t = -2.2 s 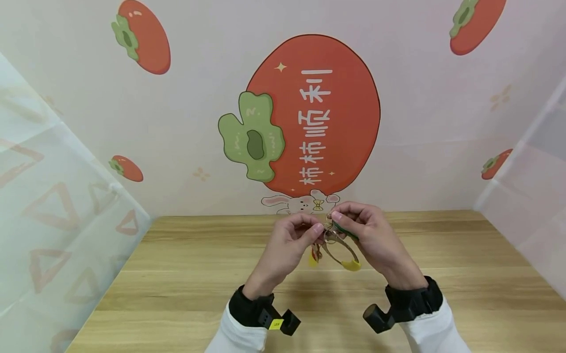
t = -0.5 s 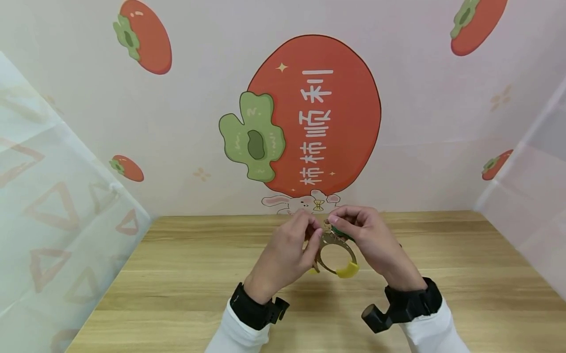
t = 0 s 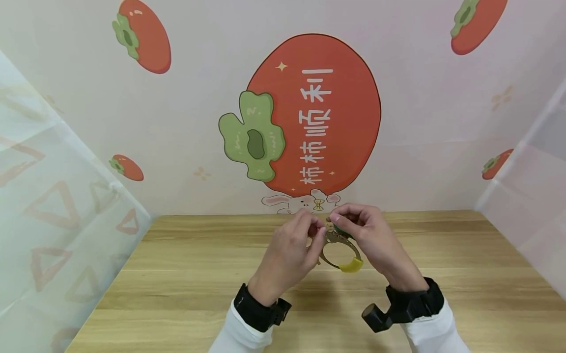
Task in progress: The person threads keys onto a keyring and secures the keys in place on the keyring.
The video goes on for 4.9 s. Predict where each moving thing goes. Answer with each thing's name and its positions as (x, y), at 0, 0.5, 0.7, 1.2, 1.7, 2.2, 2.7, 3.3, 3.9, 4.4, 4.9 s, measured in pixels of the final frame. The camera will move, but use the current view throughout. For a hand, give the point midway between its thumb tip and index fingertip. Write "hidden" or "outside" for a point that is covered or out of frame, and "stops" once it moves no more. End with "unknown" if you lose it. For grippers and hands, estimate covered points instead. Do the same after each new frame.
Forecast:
large metal keyring with yellow grip and tagged keys: (339, 250) (339, 247) (339, 246) (322, 255) (316, 258) (320, 262) (321, 263) (326, 265) (323, 265) (331, 261) (321, 265)
right hand: (325, 220) (328, 214) (328, 213) (327, 215) (324, 231) stops

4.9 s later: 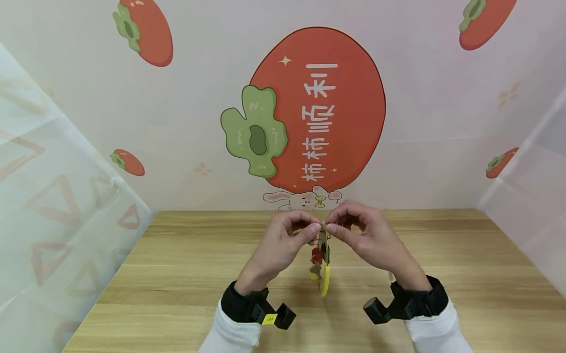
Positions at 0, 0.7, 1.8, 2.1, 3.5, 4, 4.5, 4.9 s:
large metal keyring with yellow grip and tagged keys: (323, 262) (335, 260) (335, 259) (338, 255) (329, 247) stops
key with blue tag: hidden hidden hidden hidden hidden (389, 261) (388, 260) (378, 246)
right hand: (324, 229) (324, 228) (325, 228) (328, 226) (382, 249) (386, 258) (384, 256) (373, 242)

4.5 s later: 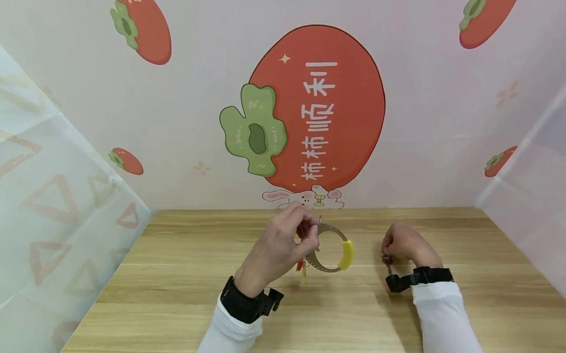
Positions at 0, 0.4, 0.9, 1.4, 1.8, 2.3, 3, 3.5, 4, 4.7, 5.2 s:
large metal keyring with yellow grip and tagged keys: (328, 247) (328, 246) (326, 247) (328, 252) (329, 256) (332, 260) (334, 266) (332, 269) (331, 269) (332, 270) (321, 260)
key with blue tag: (387, 259) (377, 245) (365, 234) (351, 235) (344, 237) (340, 239) (332, 239) (333, 242) (334, 246) (336, 246) (332, 240)
left hand: (309, 231) (308, 231) (307, 232) (311, 234) (312, 239) (315, 243) (317, 246) (318, 246) (320, 245) (322, 244) (320, 231)
right hand: (383, 254) (372, 240) (360, 223) (346, 221) (343, 221) (336, 228) (330, 230) (329, 236) (326, 238) (325, 238) (327, 231)

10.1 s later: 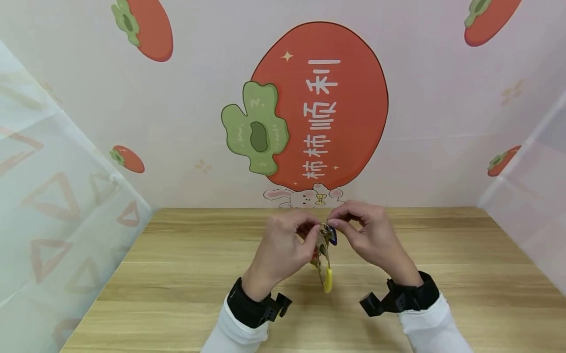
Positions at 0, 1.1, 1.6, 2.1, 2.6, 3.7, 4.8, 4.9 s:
large metal keyring with yellow grip and tagged keys: (324, 262) (325, 261) (322, 254) (320, 258) (321, 262) (331, 253) (331, 266) (331, 267)
key with blue tag: (331, 234) (327, 230) (330, 221) (337, 234) (331, 238) (328, 213) (329, 238) (329, 238)
right hand: (325, 225) (325, 230) (328, 223) (329, 223) (328, 227) (329, 225) (329, 235) (329, 235)

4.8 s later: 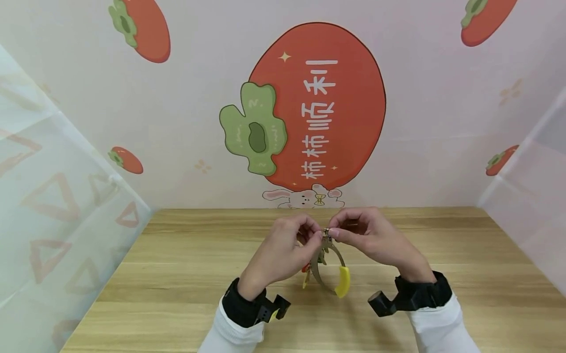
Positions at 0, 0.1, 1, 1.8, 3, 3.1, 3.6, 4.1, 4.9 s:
large metal keyring with yellow grip and tagged keys: (329, 267) (329, 268) (326, 244) (334, 230) (310, 197) (307, 199) (306, 212) (302, 207) (302, 207)
key with blue tag: (327, 238) (327, 238) (324, 234) (301, 247) (308, 250) (308, 250) (312, 259) (325, 246) (341, 244)
left hand: (318, 239) (317, 238) (305, 220) (302, 221) (302, 210) (302, 211) (311, 217) (291, 201) (293, 210)
right hand: (328, 235) (327, 235) (327, 238) (329, 225) (307, 232) (304, 234) (306, 234) (319, 219) (324, 216)

